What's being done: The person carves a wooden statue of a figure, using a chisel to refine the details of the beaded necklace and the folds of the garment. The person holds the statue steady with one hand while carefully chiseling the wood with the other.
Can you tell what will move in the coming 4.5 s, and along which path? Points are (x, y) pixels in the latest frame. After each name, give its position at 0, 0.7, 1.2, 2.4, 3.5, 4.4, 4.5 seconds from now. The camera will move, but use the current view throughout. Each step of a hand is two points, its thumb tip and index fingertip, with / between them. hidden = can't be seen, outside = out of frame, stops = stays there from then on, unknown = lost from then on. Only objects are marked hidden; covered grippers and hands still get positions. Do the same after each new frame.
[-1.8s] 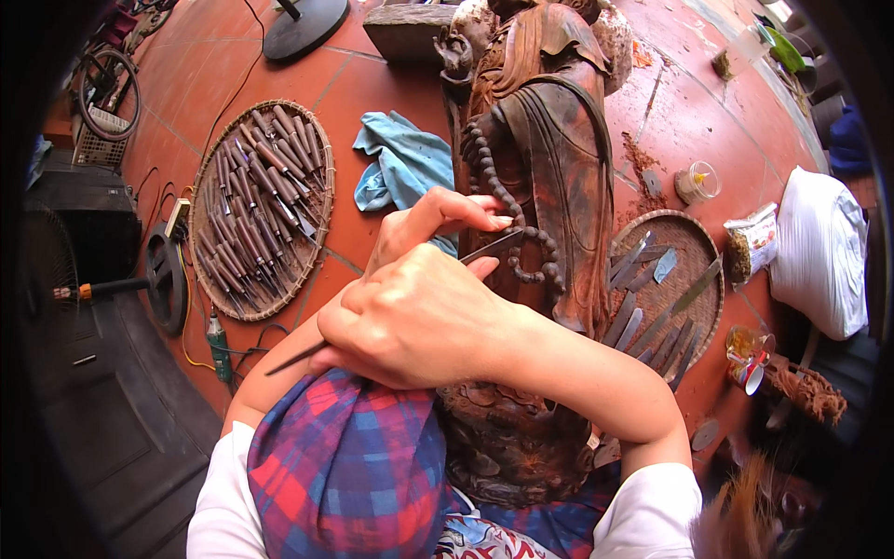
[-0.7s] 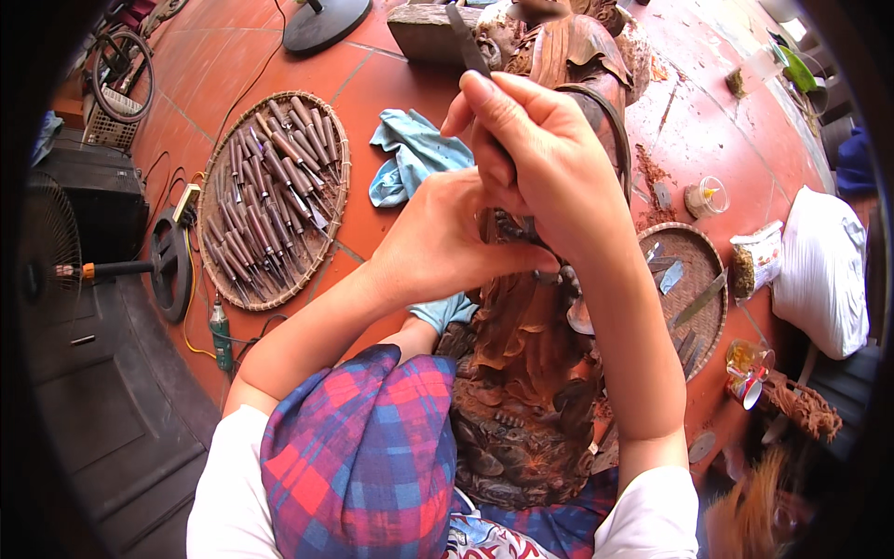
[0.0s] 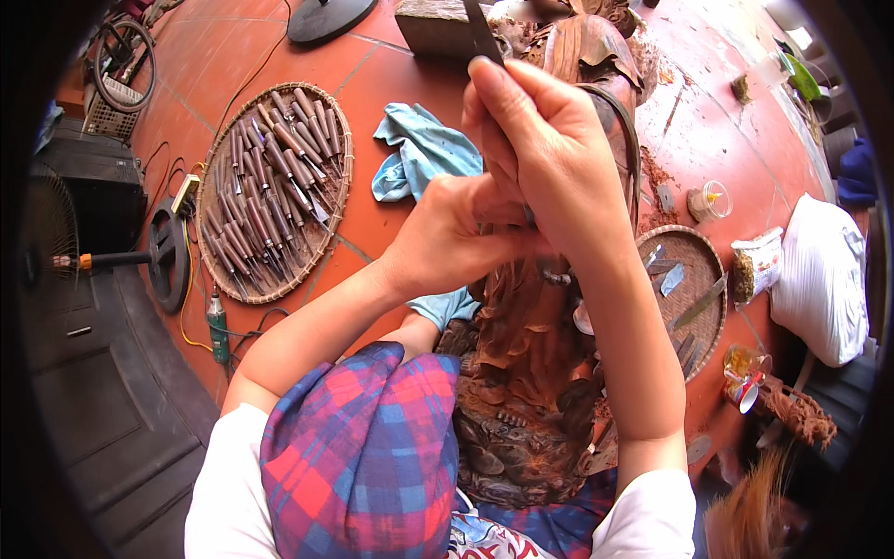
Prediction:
long flat steel carving blade: (507, 119) (435, 288) (409, 277) (395, 287) (431, 291) (473, 141) (469, 154)
left hand: (543, 241)/(540, 215) (519, 295)/(518, 251) (511, 276)/(505, 238) (507, 284)/(494, 240) (518, 293)/(496, 246) (534, 265)/(528, 189) (539, 266)/(531, 188)
right hand: (475, 68)/(464, 126) (321, 335)/(382, 314) (293, 312)/(358, 303) (286, 321)/(359, 300) (306, 350)/(376, 319) (442, 96)/(441, 194) (432, 107)/(439, 202)

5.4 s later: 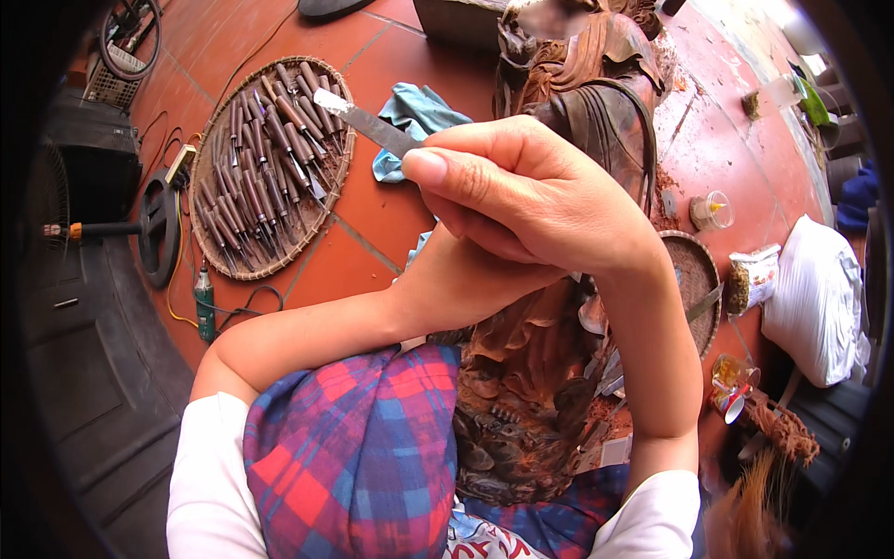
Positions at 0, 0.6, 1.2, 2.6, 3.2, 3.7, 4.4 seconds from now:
long flat steel carving blade: (444, 170) (515, 135) (597, 111) (681, 149) (602, 117) (561, 124) (547, 139)
left hand: (554, 259)/(545, 204) (557, 235)/(541, 182) (569, 215)/(558, 168) (579, 223)/(583, 197) (554, 224)/(571, 202) (554, 229)/(554, 188) (548, 243)/(561, 201)
right hand: (395, 145)/(438, 214) (487, 53)/(474, 120) (604, 43)/(573, 86) (738, 110)/(684, 129) (626, 53)/(590, 92) (545, 39)/(519, 96) (515, 58)/(498, 114)

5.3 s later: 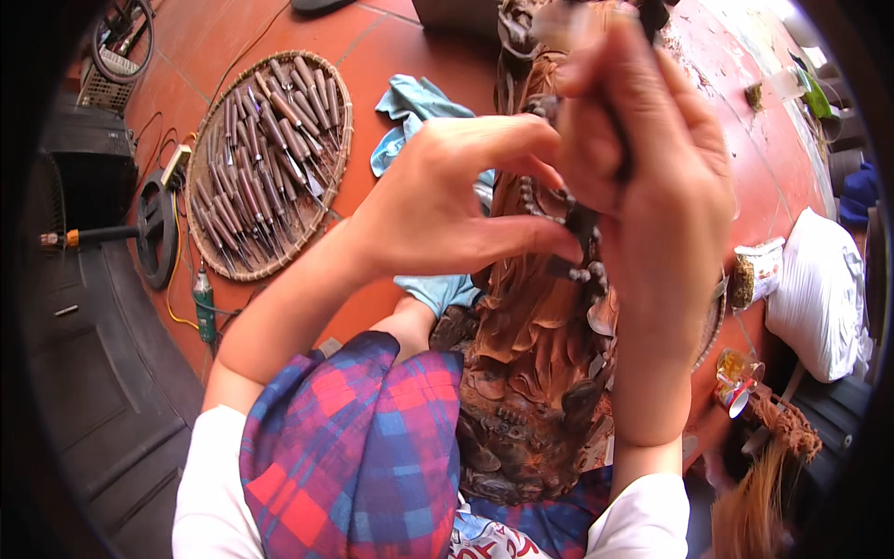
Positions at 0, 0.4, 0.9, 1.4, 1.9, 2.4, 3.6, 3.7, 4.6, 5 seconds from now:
long flat steel carving blade: (612, 140) (739, 170) (746, 183) (709, 370) (575, 414) (554, 406) (572, 392) (587, 412) (543, 379) (530, 407)
left hand: (566, 234)/(569, 166) outside outside (499, 272)/(486, 273) (569, 305)/(589, 302) (561, 294)/(588, 297) (522, 347)/(585, 284) (522, 349)/(588, 286) (510, 331)/(570, 272) (492, 364)/(561, 307)
right hand: (631, 28)/(575, 78) (791, 101)/(763, 121) (788, 128)/(747, 159) (852, 358)/(728, 266) (564, 364)/(565, 367) (557, 331)/(554, 320) (573, 308)/(575, 351) (583, 316)/(585, 359) (549, 291)/(557, 310) (539, 333)/(542, 347)

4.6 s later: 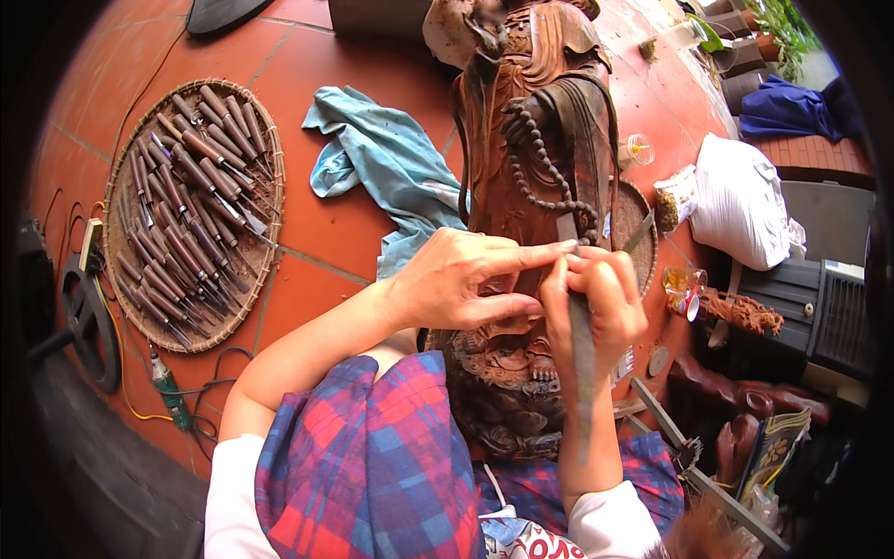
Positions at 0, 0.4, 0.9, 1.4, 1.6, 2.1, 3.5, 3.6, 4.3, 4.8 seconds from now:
long flat steel carving blade: (581, 333) (578, 358) (626, 376) (624, 187) (587, 119) (545, 127) (443, 296) (460, 300) (471, 290) (452, 232)
left hand: (532, 308)/(569, 246) (526, 340)/(571, 275) (533, 335)/(576, 278) (536, 274)/(534, 260) (578, 228)/(566, 178) (561, 211)/(552, 162) (542, 278)/(545, 214) (552, 280)/(544, 206) (539, 272)/(539, 194) (526, 251)/(535, 187)
right hand: (559, 265)/(575, 278) (559, 301)/(571, 309) (606, 336)/(626, 326) (602, 180)/(569, 195) (606, 29)/(547, 82) (532, 54)/(519, 97) (357, 333)/(393, 314) (376, 352)/(418, 326) (379, 346)/(430, 312) (347, 258)/(418, 244)

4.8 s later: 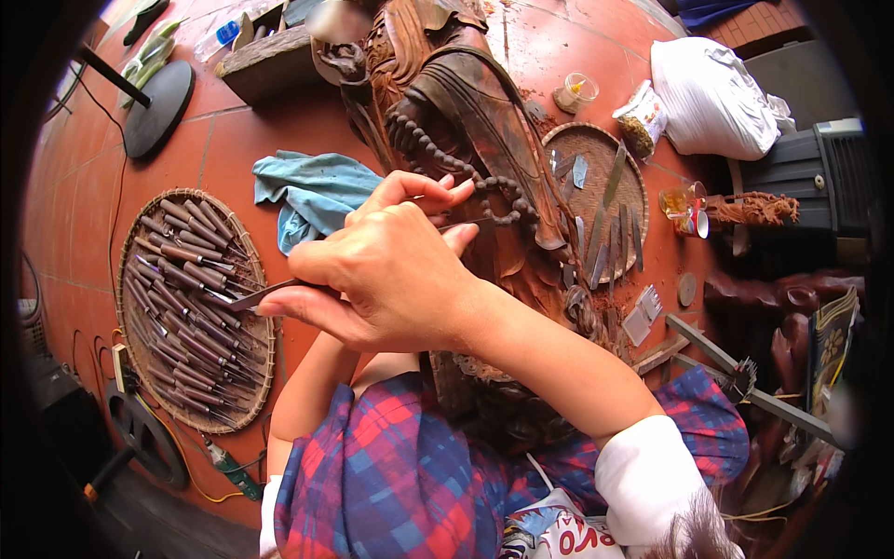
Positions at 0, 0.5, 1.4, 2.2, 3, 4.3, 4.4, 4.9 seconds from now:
long flat steel carving blade: (356, 266) (366, 219) (387, 263) (369, 271) (309, 296) (347, 266) (350, 257) (372, 272)
small gray-brown sandpaper piece: hidden hidden hidden hidden hidden (626, 166) (637, 235) (609, 299)
left hand: (466, 245)/(445, 181) (465, 213)/(449, 185) (461, 244)/(437, 185) (443, 255)/(436, 191) (318, 303)/(332, 302) (359, 284)/(370, 291) (364, 278)/(375, 285) (383, 287)/(394, 295)
right hand: (270, 323)/(336, 286) (270, 238)/(342, 240) (284, 317)/(350, 291) (286, 335)/(334, 302) (616, 238)/(612, 232) (609, 179)/(629, 172) (625, 239)/(644, 242) (607, 298)/(603, 298)

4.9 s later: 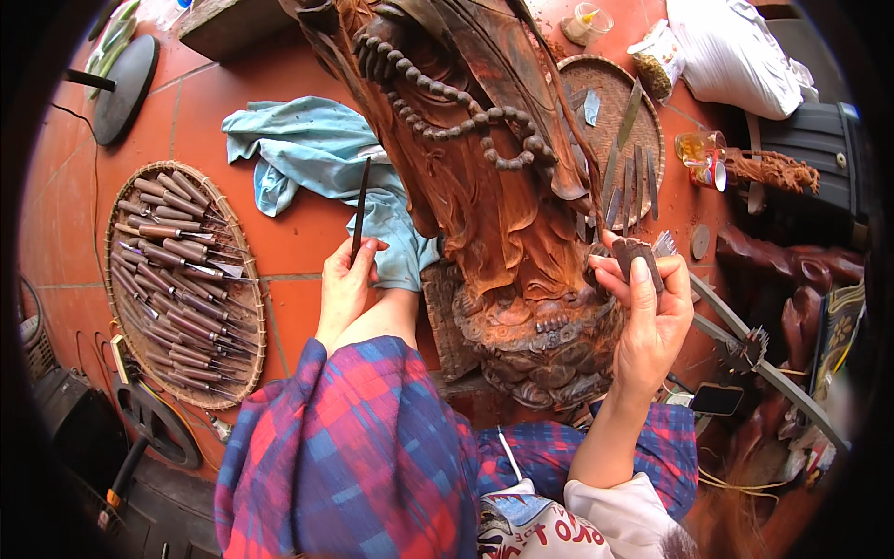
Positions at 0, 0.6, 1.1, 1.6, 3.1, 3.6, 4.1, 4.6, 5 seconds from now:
long flat steel carving blade: (359, 224) (357, 226) (356, 228) (351, 223) (327, 214) stops
small gray-brown sandpaper piece: (636, 261) (602, 200) (586, 196) (600, 197) (590, 305) (592, 285) (600, 267) (602, 257) (608, 241)
left hand: (372, 240)/(385, 247) (369, 242)/(382, 249) (367, 244)/(380, 251) (362, 243)/(375, 250) (343, 231)/(360, 236) stops
right hand: (634, 260)/(629, 259) (603, 200)/(598, 199) (583, 191)/(585, 191) (601, 203)/(600, 187) (609, 276)/(604, 287) (602, 300)/(600, 267) (599, 284)/(610, 253) (598, 266)/(602, 252) (598, 246)/(599, 238)

